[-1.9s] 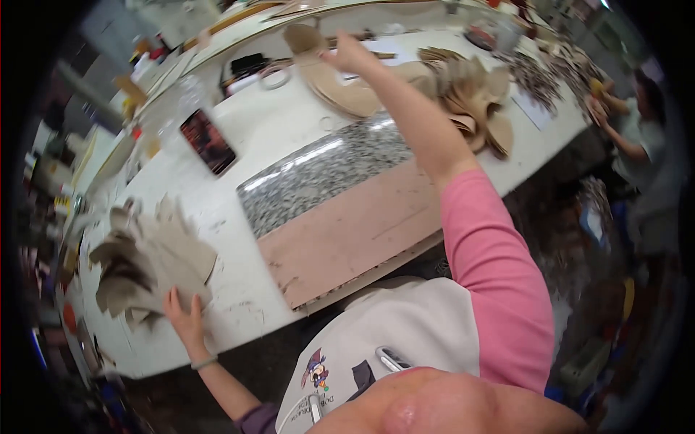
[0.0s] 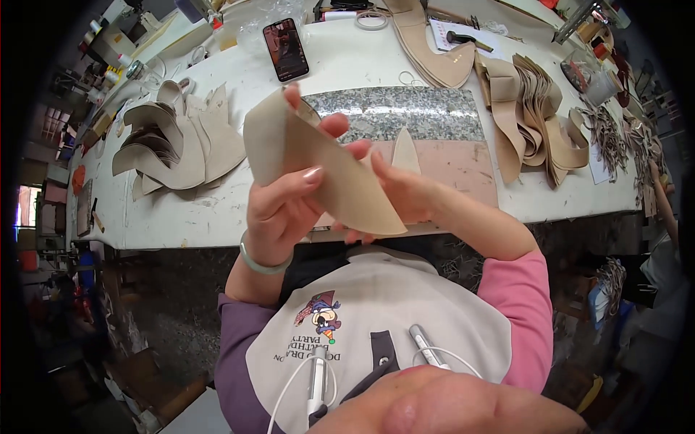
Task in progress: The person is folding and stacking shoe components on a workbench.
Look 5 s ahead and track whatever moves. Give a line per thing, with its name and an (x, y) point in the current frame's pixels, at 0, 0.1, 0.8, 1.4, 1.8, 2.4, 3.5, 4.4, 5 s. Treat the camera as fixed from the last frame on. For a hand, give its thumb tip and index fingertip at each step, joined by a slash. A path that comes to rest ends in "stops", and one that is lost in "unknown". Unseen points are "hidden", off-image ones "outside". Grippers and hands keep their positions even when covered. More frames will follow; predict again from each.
pale beige shoe lining: (404, 157) (404, 157) (404, 157) (404, 157) (404, 157) (404, 157) (321, 179) (330, 186) (316, 184)
tan leather shoe upper: (320, 168) (325, 184) (348, 179) (355, 185) (361, 190) (336, 170) (337, 161) (350, 178) (347, 173)
left hand: (312, 179)/(297, 95) (297, 184)/(281, 101) (342, 178)/(323, 117) (348, 182)/(337, 142) (345, 186)/(334, 159) (294, 131)/(293, 122) (290, 130)/(285, 120) (291, 124)/(285, 120) (251, 111)/(236, 102)
right hand: (373, 149)/(338, 204) (366, 164)/(329, 215) (402, 181)/(402, 164) (404, 193)/(407, 172) (412, 189)/(420, 163) (363, 203)/(357, 176) (349, 192)/(337, 174) (311, 109)/(313, 99) (300, 111)/(300, 109)

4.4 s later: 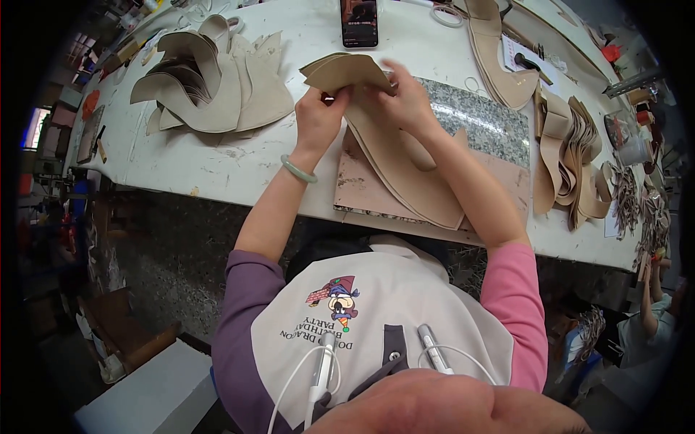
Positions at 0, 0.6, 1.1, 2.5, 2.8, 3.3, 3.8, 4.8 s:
tan leather shoe upper: (389, 163) (393, 158) (396, 155) (496, 62) stops
pale beige shoe lining: hidden hidden (202, 115) (299, 64) (411, 140) (415, 136) stops
tan leather shoe upper: hidden hidden hidden (541, 150) (539, 144) (522, 126) (491, 100) (415, 184)
left hand: (348, 93)/(342, 87) (322, 66)/(305, 51) (354, 71)/(355, 55) (328, 139)/(299, 76) (436, 225)/(454, 181) (517, 157)/(513, 156) (503, 91)/(497, 74) (412, 175)/(399, 162)
right hand: (375, 83)/(378, 73) (371, 83)/(370, 80) (378, 68)/(374, 56) (602, 166)/(604, 166) (568, 147)/(571, 145) (540, 117)/(535, 107) (510, 136)/(485, 127) (440, 209)/(454, 193)

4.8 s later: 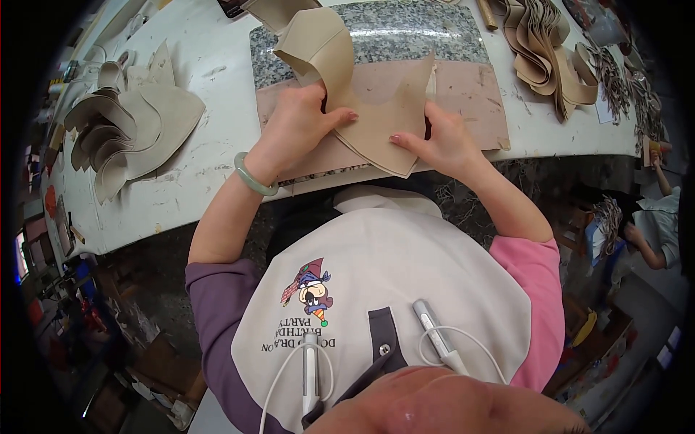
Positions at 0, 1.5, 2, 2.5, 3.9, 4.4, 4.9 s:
pale beige shoe lining: (277, 13) (327, 111) (310, 71) (310, 71) (309, 123) (327, 112) (330, 111)
tan leather shoe upper: (364, 122) (349, 99) (368, 102) (366, 102) (332, 105) (352, 96) (349, 104)
left hand: (348, 116)/(330, 107) (281, 45)/(271, 32) (357, 122)/(355, 94) (351, 115)/(335, 58) (223, 22)/(227, 14) (195, 30)/(203, 14) (264, 57)/(266, 49)
right hand: (398, 141)/(408, 116) (306, 20)/(309, 8) (317, 9)/outside (318, 19)/(316, 12) (270, 18)/(269, 16) (278, 26)/(279, 22) (310, 45)/(298, 31)

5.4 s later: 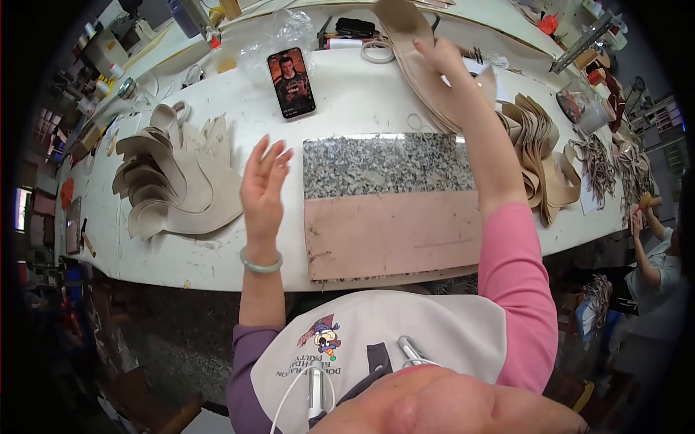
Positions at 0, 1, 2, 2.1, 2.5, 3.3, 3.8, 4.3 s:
stack of tan lined shoe uppers: (434, 98) outside (518, 63) stops
pale beige shoe lining: (195, 206) (195, 206) (174, 186) (148, 169) (364, 217) (403, 269) stops
tan leather shoe upper: hidden hidden hidden hidden hidden (443, 141) (412, 189) (364, 166)
left hand: (282, 165)/(268, 140) (219, 212)/(188, 191) (181, 212)/(174, 200) (151, 204)/(152, 197) (388, 248)/(401, 238) (421, 189)/(422, 172) (422, 188)/(416, 155) (378, 155)/(402, 141)
right hand: (417, 47)/(431, 57) outside (573, 161)/(580, 163) (559, 142)/(566, 142) (548, 127)/(552, 140) (487, 154)/(487, 113) (436, 174)/(432, 139) (426, 172)/(402, 199)

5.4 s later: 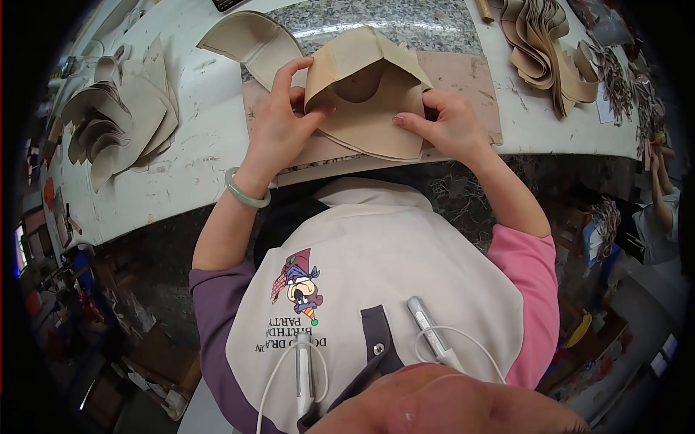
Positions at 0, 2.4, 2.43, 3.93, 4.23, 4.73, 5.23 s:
pale beige shoe lining: (266, 54) (272, 122) (270, 124) (252, 135) (288, 129) (270, 115) outside
tan leather shoe upper: (364, 114) (229, 137) (225, 140) (207, 144) (266, 128) (251, 115) outside
left hand: (323, 110)/(313, 64) (229, 40)/(202, 33) (230, 40)/(207, 31) (242, 47)/(230, 26) (256, 62)/(255, 39) (226, 56)/(222, 39) (179, 107)/(144, 102)
right hand: (403, 119)/(418, 121) (256, 23)/(259, 16) (256, 25)/(259, 18) (259, 24)/(229, 23) (282, 45)/(261, 43) (296, 39)/(280, 26) unknown

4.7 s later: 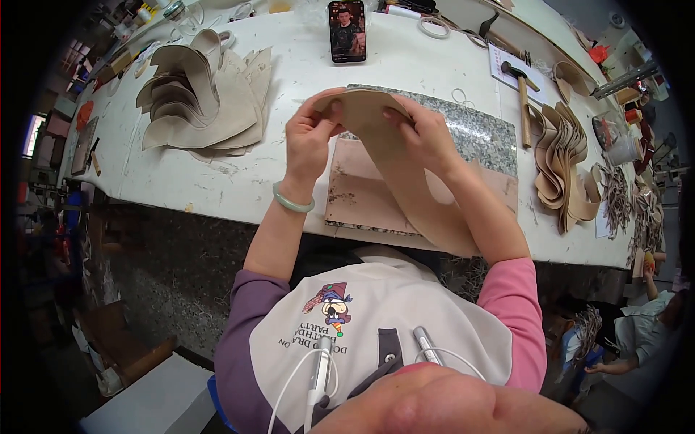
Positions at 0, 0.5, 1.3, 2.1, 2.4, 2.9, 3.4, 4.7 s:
pale beige shoe lining: (404, 187) (474, 85) (493, 96) stops
tan leather shoe upper: (409, 184) (476, 81) (496, 94) stops
pale beige shoe lining: (223, 119) (223, 119) (381, 154) (448, 226) stops
tan leather shoe upper: hidden hidden hidden (491, 124) (459, 157) (457, 143) (422, 206) (423, 198)
left hand: (344, 112)/(347, 95) (260, 125)/(231, 101) (398, 210)/(411, 201) (493, 160)/(505, 161) (450, 114)/(465, 118) (496, 125)/(501, 92) (410, 179)/(418, 159) (405, 177)/(414, 143)
right hand: (396, 124)/(388, 108) (467, 11)/(476, 2) (567, 150)/(568, 163) (500, 153)/(499, 135) (509, 160)/(508, 149) (488, 151)/(461, 152) (445, 220)/(450, 217) (448, 153)/(459, 140)

